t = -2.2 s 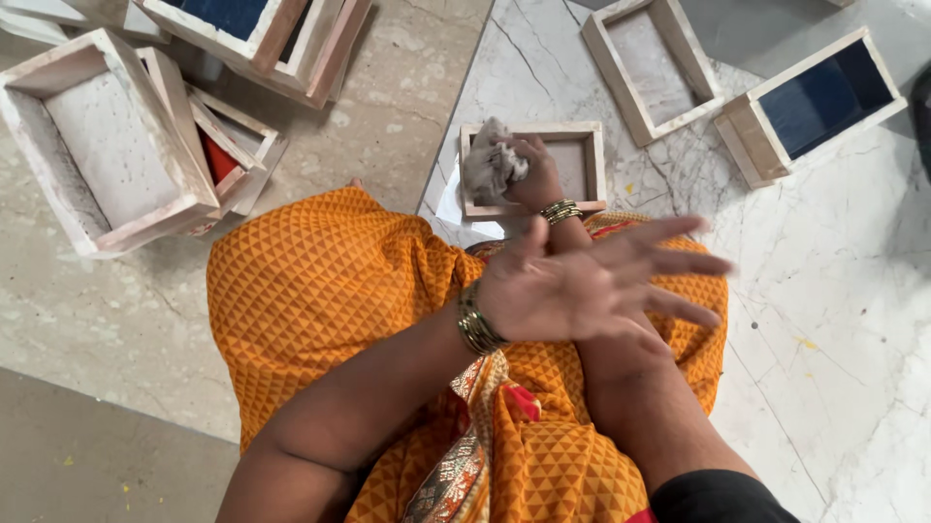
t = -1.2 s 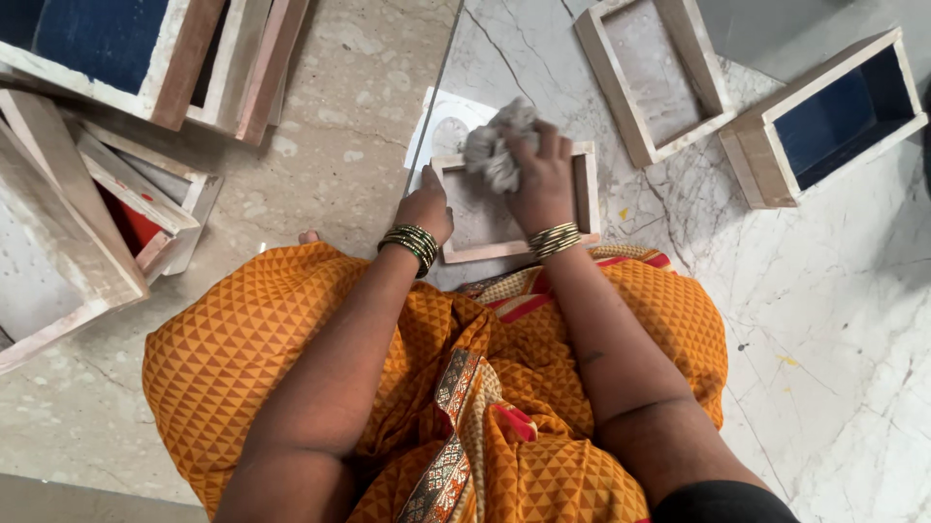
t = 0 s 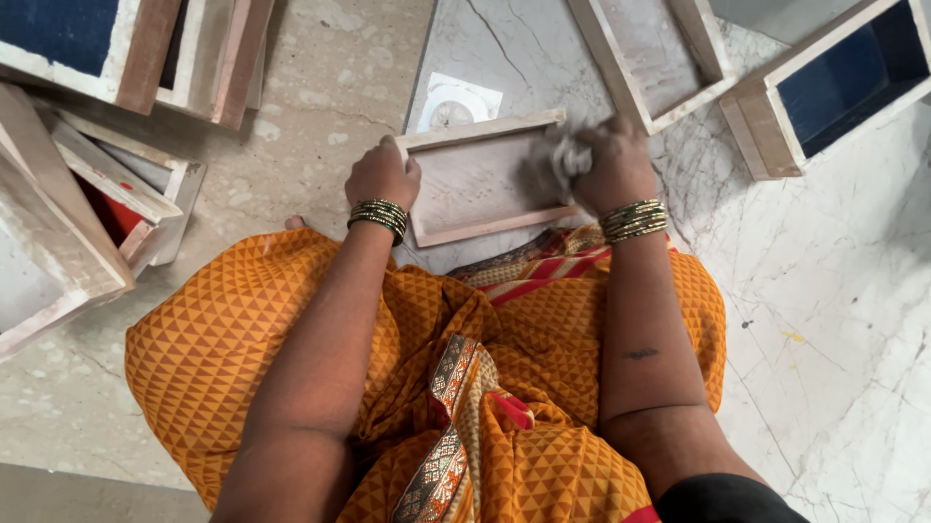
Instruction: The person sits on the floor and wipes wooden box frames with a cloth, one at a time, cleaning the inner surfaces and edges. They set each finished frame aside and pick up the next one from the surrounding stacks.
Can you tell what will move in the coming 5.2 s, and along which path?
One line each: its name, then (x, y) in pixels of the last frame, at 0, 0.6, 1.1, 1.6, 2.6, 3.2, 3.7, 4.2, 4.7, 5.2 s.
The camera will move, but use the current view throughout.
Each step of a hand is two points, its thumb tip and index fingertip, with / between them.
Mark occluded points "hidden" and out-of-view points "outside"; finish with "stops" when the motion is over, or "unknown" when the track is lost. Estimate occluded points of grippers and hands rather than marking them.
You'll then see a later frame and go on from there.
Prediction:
shallow pale wooden box: (489, 179) (482, 179) (486, 184) (484, 186) (478, 191) stops
grey wiping cloth: (559, 163) (433, 196) (496, 173) (454, 199) (438, 205) (487, 196) (434, 223) (473, 120) (457, 147) (444, 142)
left hand: (417, 163)/(394, 157) (403, 170)/(385, 148) (417, 174)/(391, 147) (412, 176)/(388, 154) (409, 180)/(384, 157) (402, 182)/(377, 159) (402, 181)/(375, 156) (407, 180)/(378, 154) (414, 159)/(392, 117) (437, 130)/(403, 97)
right hand: (578, 168)/(572, 138) (451, 209)/(426, 176) (507, 202)/(510, 167) (463, 207)/(445, 183) (453, 224)/(431, 196) (490, 212)/(485, 196) (435, 203)/(420, 186) (486, 169)/(490, 117) (466, 163)/(461, 139) (498, 115)/(474, 105)

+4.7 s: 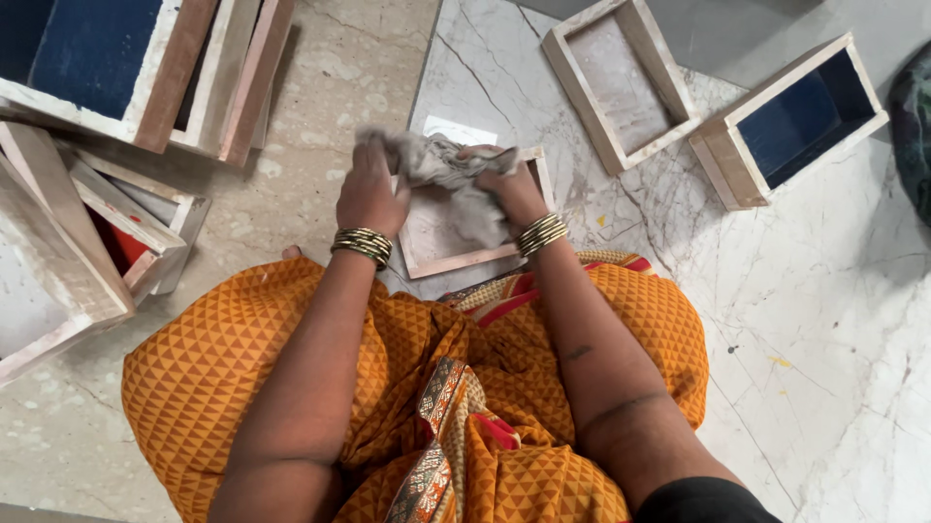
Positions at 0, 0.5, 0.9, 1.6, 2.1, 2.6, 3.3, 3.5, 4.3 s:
grey wiping cloth: (454, 177) (441, 172) (442, 200) (461, 154) (451, 185) (461, 189) (430, 179) (435, 192) (420, 225)
left hand: (413, 189)/(393, 150) (434, 160)/(403, 131) (394, 142)/(417, 144) (429, 162)/(424, 161) (431, 172)/(444, 160) (427, 179)/(411, 145) (403, 221)/(371, 170) (402, 223)/(368, 174) (398, 208)/(373, 173)
right hand: (462, 191)/(457, 169) (491, 146)/(469, 138) (455, 168)/(441, 159) (499, 148)/(494, 134) (475, 167)/(462, 141) (473, 184)/(467, 170) (434, 210)/(420, 181) (441, 223)/(428, 197) (430, 247)/(418, 233)

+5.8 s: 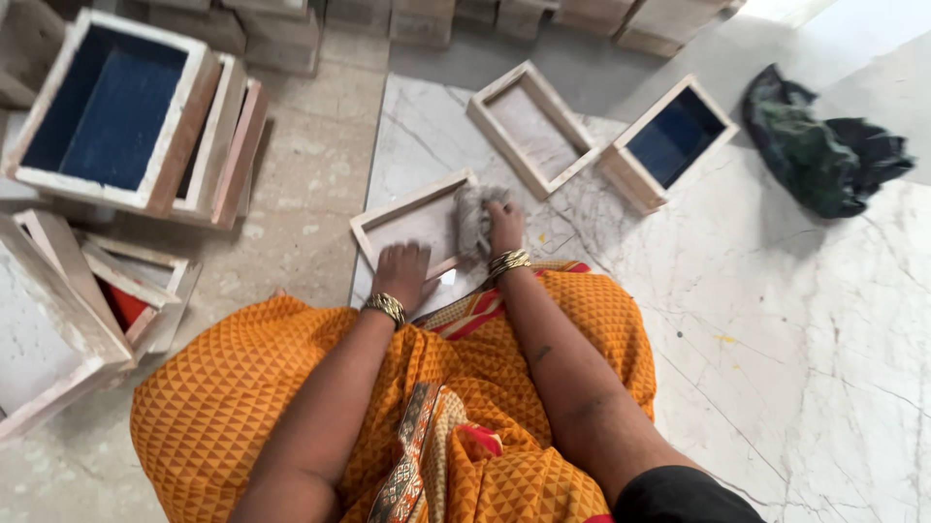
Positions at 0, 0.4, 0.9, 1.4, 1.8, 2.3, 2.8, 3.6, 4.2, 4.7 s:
shallow pale wooden box: (422, 232) (423, 231) (444, 260) (439, 269) (441, 258) (440, 269) (426, 271) (431, 263) (428, 262) (428, 286)
grey wiping cloth: (479, 216) (470, 224) (413, 246) (476, 205) (425, 250) (498, 212) (492, 223) (471, 203) (406, 230) (459, 232)
left hand: (425, 271)/(416, 246) (424, 270)/(422, 257) (406, 249)/(407, 255) (423, 242)/(412, 266) (419, 253)/(419, 257) (439, 255)/(414, 251) (444, 274)/(432, 230) (416, 276)/(379, 234) (420, 282)/(384, 237) (418, 286)/(413, 243)
right hand: (480, 197)/(478, 189) (474, 223)/(481, 201) (415, 265)/(414, 244) (455, 210)/(462, 188) (404, 268)/(411, 234) (477, 221)/(492, 194) (482, 233)/(492, 205) (438, 219)/(457, 190) (397, 253)/(399, 220) (451, 235)/(458, 215)

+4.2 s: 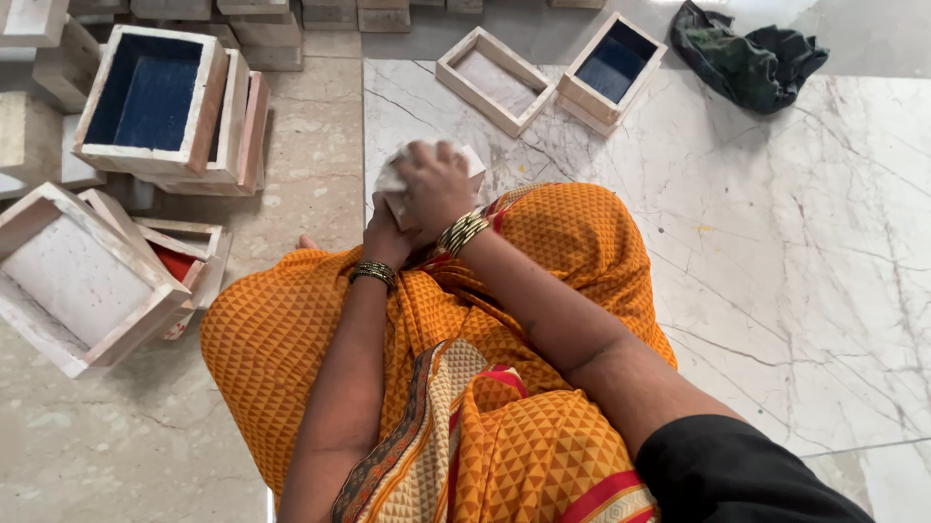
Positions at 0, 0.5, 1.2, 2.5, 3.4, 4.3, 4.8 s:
shallow pale wooden box: (431, 196) (434, 207) (442, 205) (424, 209) (426, 199) (411, 197) (412, 188)
grey wiping cloth: (407, 170) (452, 163) (449, 164) (454, 182) (514, 167) (457, 198) (439, 169)
left hand: (427, 225)/(389, 190) (426, 224)/(415, 180) (416, 232)/(390, 197) (399, 225)/(368, 186) (416, 210)/(385, 203) (364, 179)/(354, 187) (384, 190)/(359, 157)
right hand: (404, 191)/(400, 162) (446, 165)/(448, 149) (431, 176)/(444, 152) (451, 211)/(445, 167) (498, 148)/(500, 160) (445, 189)/(451, 177) (438, 188)/(451, 125)

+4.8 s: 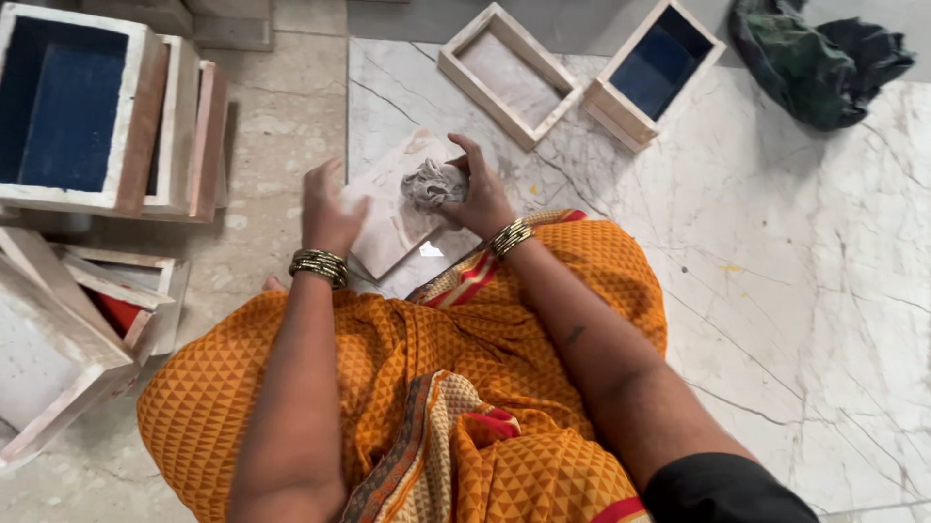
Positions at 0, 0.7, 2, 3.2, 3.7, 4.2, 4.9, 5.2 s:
shallow pale wooden box: (402, 203) (407, 208) (406, 216) (399, 214) (396, 212) (380, 208) stops
grey wiping cloth: (433, 185) (369, 169) (377, 186) (397, 248) (405, 261) (373, 192) (335, 182) (396, 199)
left hand: (370, 198)/(341, 159) (371, 213)/(351, 151) (388, 227)/(384, 176) (379, 258)/(377, 243) (384, 273)/(394, 241) (373, 236)/(369, 186) (346, 210)/(345, 170) (392, 221)/(389, 190)
right hand: (432, 204)/(451, 133) (449, 173)/(450, 131) (441, 249)/(454, 154) (440, 246)/(450, 154) (434, 244)/(450, 151) (442, 215)/(453, 165) (452, 210)/(453, 162) (448, 207)/(447, 161)

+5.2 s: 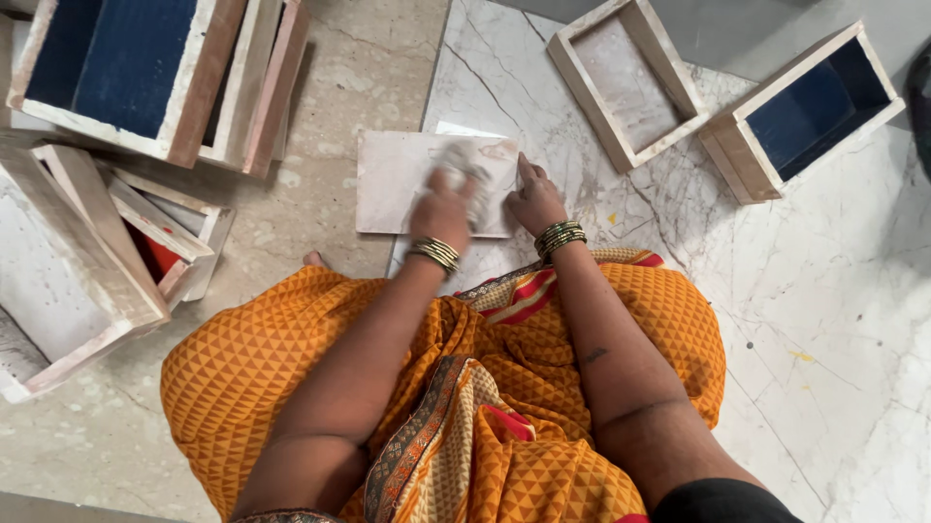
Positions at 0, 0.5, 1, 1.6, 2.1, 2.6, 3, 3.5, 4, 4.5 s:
shallow pale wooden box: (439, 183) (437, 178) (451, 178) (464, 168) (492, 169) (513, 189) (527, 200) (537, 196) (493, 226) (494, 229)
grey wiping cloth: (460, 176) (366, 150) (447, 182) (377, 148) (385, 175) (392, 195) (395, 209) (365, 179) (459, 189) (505, 199)
left hand: (449, 198)/(454, 163) (391, 194)/(380, 144) (428, 216)/(438, 166) (394, 151)/(360, 118) (384, 174)/(372, 128) (397, 206)/(389, 146) (391, 193)/(403, 158) (378, 189)/(372, 151) (469, 223)/(451, 177) (516, 226)/(506, 183)
right hand: (511, 194)/(524, 143) (496, 202)/(500, 138) (498, 187)/(529, 132) (514, 136)/(524, 143) (624, 117)/(584, 125) (609, 154)/(616, 113) (639, 162)/(592, 156) (610, 214)/(680, 144) (539, 233)/(591, 159) (546, 222)/(586, 165)

